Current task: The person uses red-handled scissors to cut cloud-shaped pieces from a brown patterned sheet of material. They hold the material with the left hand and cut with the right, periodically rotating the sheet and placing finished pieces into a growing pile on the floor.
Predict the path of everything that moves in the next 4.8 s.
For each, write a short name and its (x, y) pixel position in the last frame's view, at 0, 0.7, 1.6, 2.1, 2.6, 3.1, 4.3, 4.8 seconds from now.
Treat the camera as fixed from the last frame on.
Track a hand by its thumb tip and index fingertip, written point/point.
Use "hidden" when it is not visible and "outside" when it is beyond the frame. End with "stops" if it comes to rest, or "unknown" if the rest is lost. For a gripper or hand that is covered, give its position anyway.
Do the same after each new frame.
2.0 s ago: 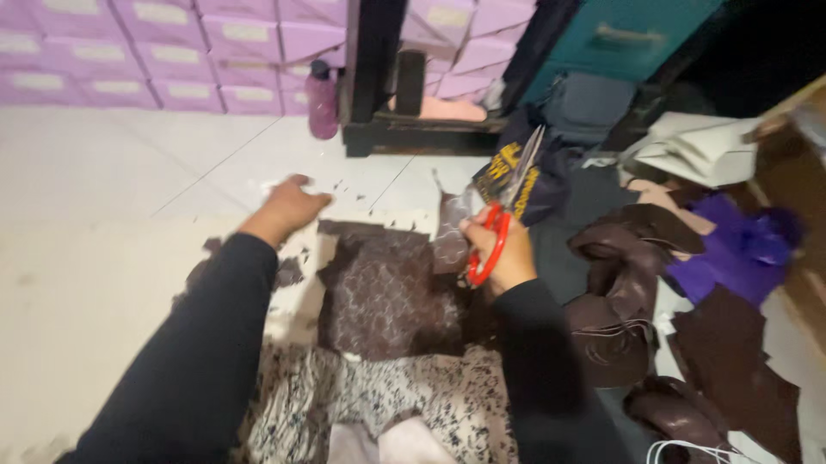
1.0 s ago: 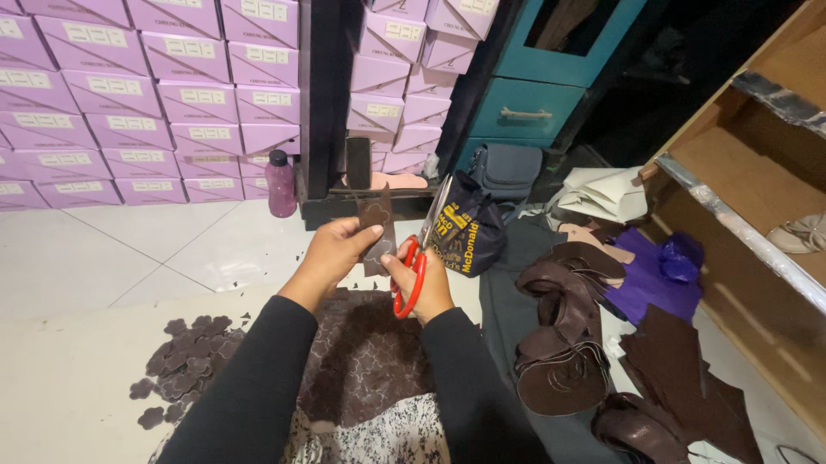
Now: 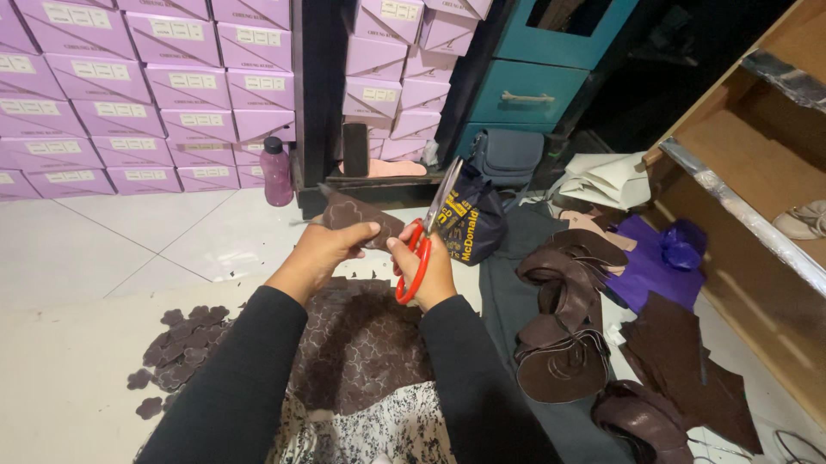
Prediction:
red-handled scissors: (426, 232) (423, 230) (366, 247) (361, 247) (360, 244) (360, 241) (363, 242) (371, 237)
small brown strip with flower outlines: (360, 219) (369, 237) (336, 202) (330, 200) (333, 197) (329, 191) (331, 190) (338, 188)
left hand: (371, 227)/(369, 223) (362, 203)/(324, 177) (342, 196)/(339, 196) (337, 188)/(335, 194) (335, 187)/(335, 191) (332, 182)/(335, 184) (335, 180)/(335, 187) (344, 181)/(342, 188)
right hand: (391, 241)/(403, 240) (387, 240)/(402, 235) (345, 250)/(353, 272) (341, 250)/(345, 272) (346, 240)/(350, 276) (344, 239)/(349, 268) (352, 238)/(355, 274) (361, 235)/(357, 265)

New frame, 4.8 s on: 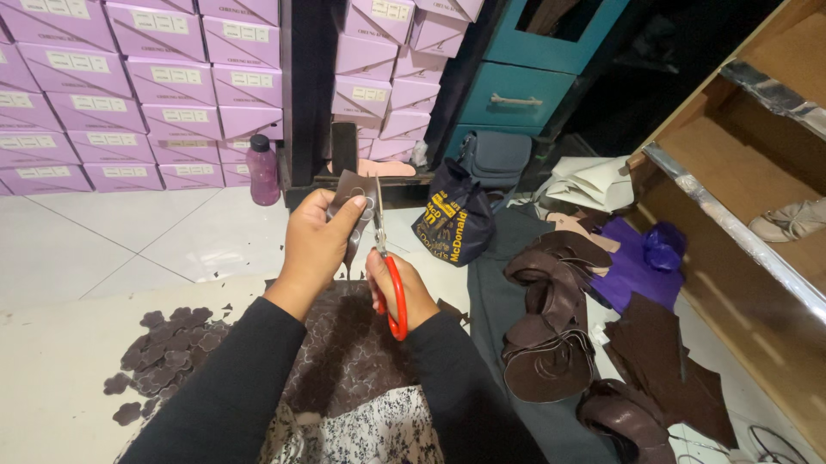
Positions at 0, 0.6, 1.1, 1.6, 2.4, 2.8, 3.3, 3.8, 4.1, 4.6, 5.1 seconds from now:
left hand: (360, 201)/(357, 207) (357, 204)/(356, 211) (357, 207)/(361, 213) (358, 213)/(367, 214) (363, 215)/(370, 213) (361, 212)/(368, 212) (357, 218)/(361, 215) (372, 214)/(394, 237) (367, 216)/(363, 213) (366, 220)/(365, 214) (370, 225)/(365, 219)
right hand: (375, 252)/(370, 281) (371, 252)/(375, 285) (367, 260)/(378, 288) (374, 267)/(375, 285) (373, 262)/(374, 292) (375, 259)/(381, 293) (376, 266)/(390, 295) (381, 259)/(379, 289) (380, 262)/(382, 296) stops

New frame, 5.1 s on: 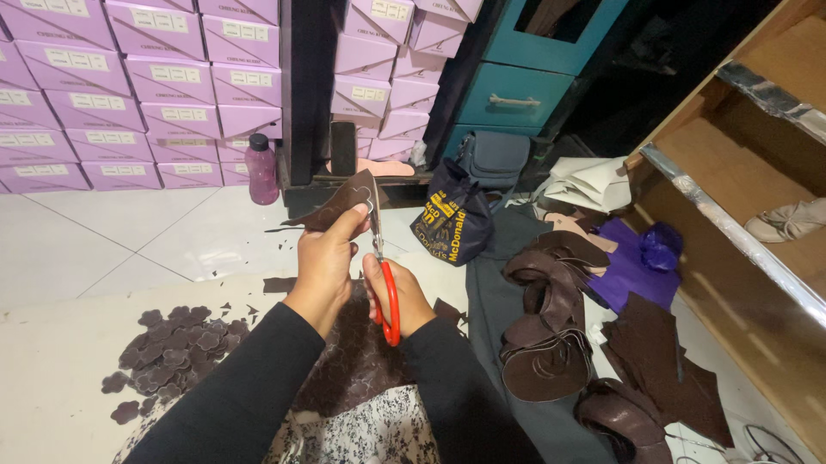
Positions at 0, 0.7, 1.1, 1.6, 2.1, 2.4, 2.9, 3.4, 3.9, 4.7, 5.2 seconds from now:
small brown strip with flower outlines: (341, 204) (333, 197) (325, 195) (324, 192) (327, 193) (327, 193) (358, 200) (361, 218) (364, 230) (373, 229) (358, 230)
left hand: (362, 211)/(356, 205) (353, 205)/(355, 205) (346, 203)/(349, 203) (349, 202)/(353, 207) (350, 204)/(356, 208) (349, 204)/(355, 208) (348, 204)/(357, 218) (364, 218)/(363, 219) (367, 226)/(367, 225) (374, 218)/(378, 218) (362, 217)/(366, 221)
right hand: (370, 256)/(369, 289) (371, 255)/(377, 289) (370, 260)/(380, 293) (370, 262)/(380, 292) (371, 259)/(380, 293) (370, 260)/(381, 293) (384, 257)/(396, 288) (384, 261)/(383, 291) (382, 265)/(382, 292) (381, 256)/(382, 286) (377, 264)/(388, 292)

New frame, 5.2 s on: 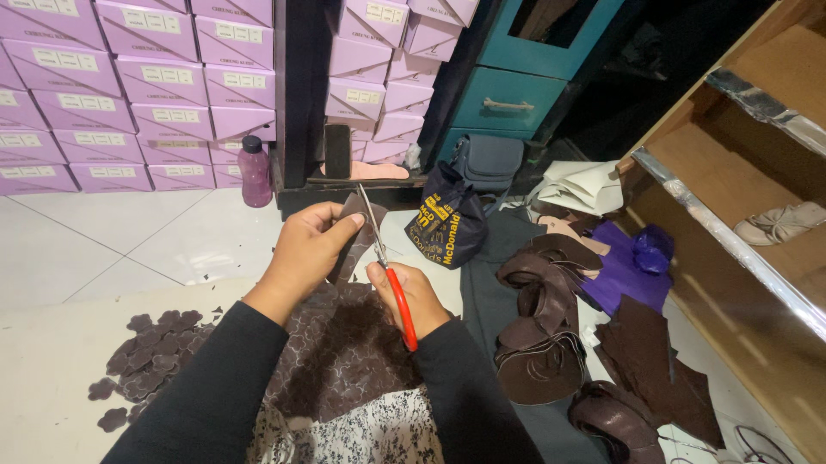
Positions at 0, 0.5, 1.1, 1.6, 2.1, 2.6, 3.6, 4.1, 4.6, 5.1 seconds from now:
red-handled scissors: (385, 263) (382, 266) (380, 263) (365, 271) (368, 266) (371, 265) (364, 269) (372, 271) (368, 275) (368, 277)
small brown strip with flower outlines: (354, 232) (357, 230) (344, 215) (312, 219) (311, 216) (310, 208) (301, 191) (322, 203) (319, 200) (322, 192)
left hand: (358, 220)/(362, 223) (345, 226)/(322, 224) (361, 214)/(351, 213) (343, 215)/(345, 221) (343, 213)/(343, 225) (339, 216)/(341, 218) (329, 211)/(328, 203) (351, 230)/(347, 221) (344, 229)/(339, 210) (335, 225)/(334, 194)
right hand: (373, 267)/(385, 295) (366, 272)/(387, 298) (366, 264)/(371, 296) (354, 269)/(352, 299) (354, 266)/(361, 298) (358, 265)/(369, 300) (352, 272)/(367, 306) (359, 268)/(366, 303) (357, 277)/(370, 309) (356, 278)/(373, 310)

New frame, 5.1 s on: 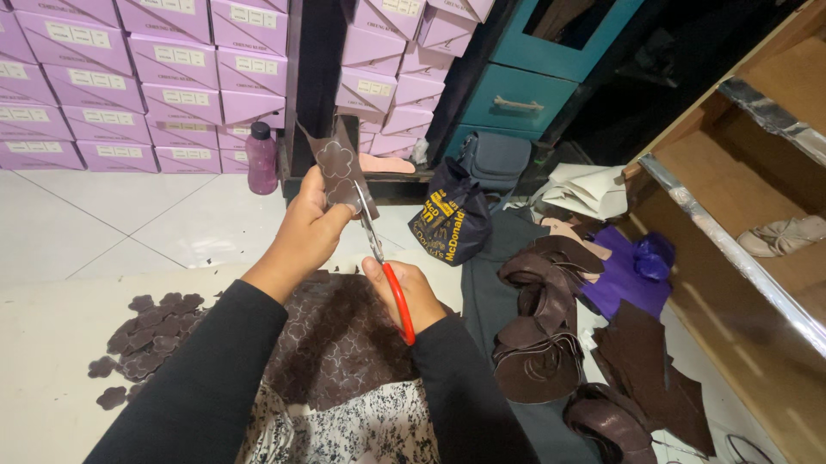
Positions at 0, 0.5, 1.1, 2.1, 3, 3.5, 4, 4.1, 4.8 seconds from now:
small brown strip with flower outlines: (339, 170) (351, 169) (348, 171) (356, 184) (345, 196) (345, 206) (341, 199) stops
left hand: (351, 205)/(351, 173) (355, 206)/(353, 163) (351, 208)/(347, 161) (362, 214)/(363, 203) (364, 221)/(365, 215) (368, 224)/(370, 225) (363, 216)/(363, 214) (360, 210)/(359, 212) (354, 212)/(357, 213)

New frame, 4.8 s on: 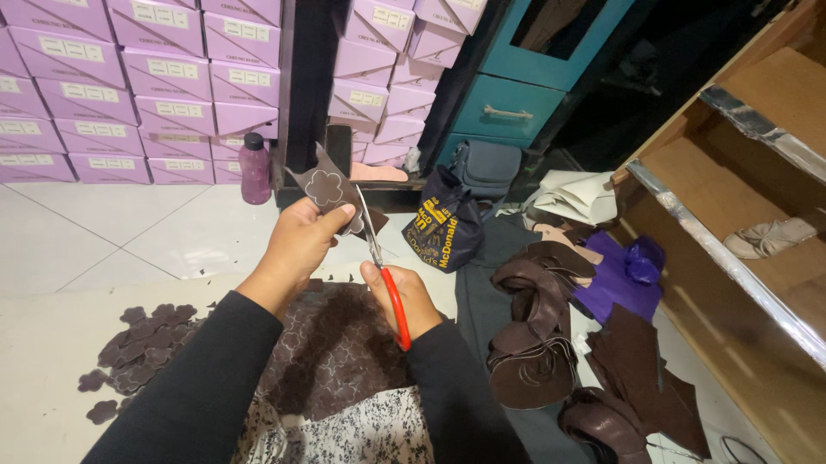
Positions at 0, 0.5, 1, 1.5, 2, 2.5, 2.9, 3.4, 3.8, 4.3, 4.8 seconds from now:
red-handled scissors: (379, 264) (377, 266) (375, 268) (377, 268) (384, 268) (379, 270) (380, 271) (378, 273) stops
small brown strip with flower outlines: (330, 191) (335, 194) (343, 196) (340, 193) (363, 196) (358, 193) (354, 194) (354, 193) (350, 192) (348, 201) (366, 210)
left hand: (348, 209)/(351, 211) (350, 207)/(358, 214) (354, 216)/(358, 219) (353, 215)/(357, 219) (367, 227)/(374, 226) (356, 225)/(364, 224) (356, 226)/(366, 221) (352, 223)/(364, 218) (345, 224)/(359, 218) (335, 227)/(349, 225) (346, 230)/(354, 235)
right hand: (365, 266)/(378, 298) (368, 266)/(371, 300) (365, 268)/(371, 303) (365, 266)/(374, 301) (374, 265)/(371, 297) (370, 269)/(374, 302) (370, 270)/(372, 300) (367, 273)/(375, 302) (365, 275)/(373, 304) (359, 283)/(373, 308) (366, 281)/(371, 305)

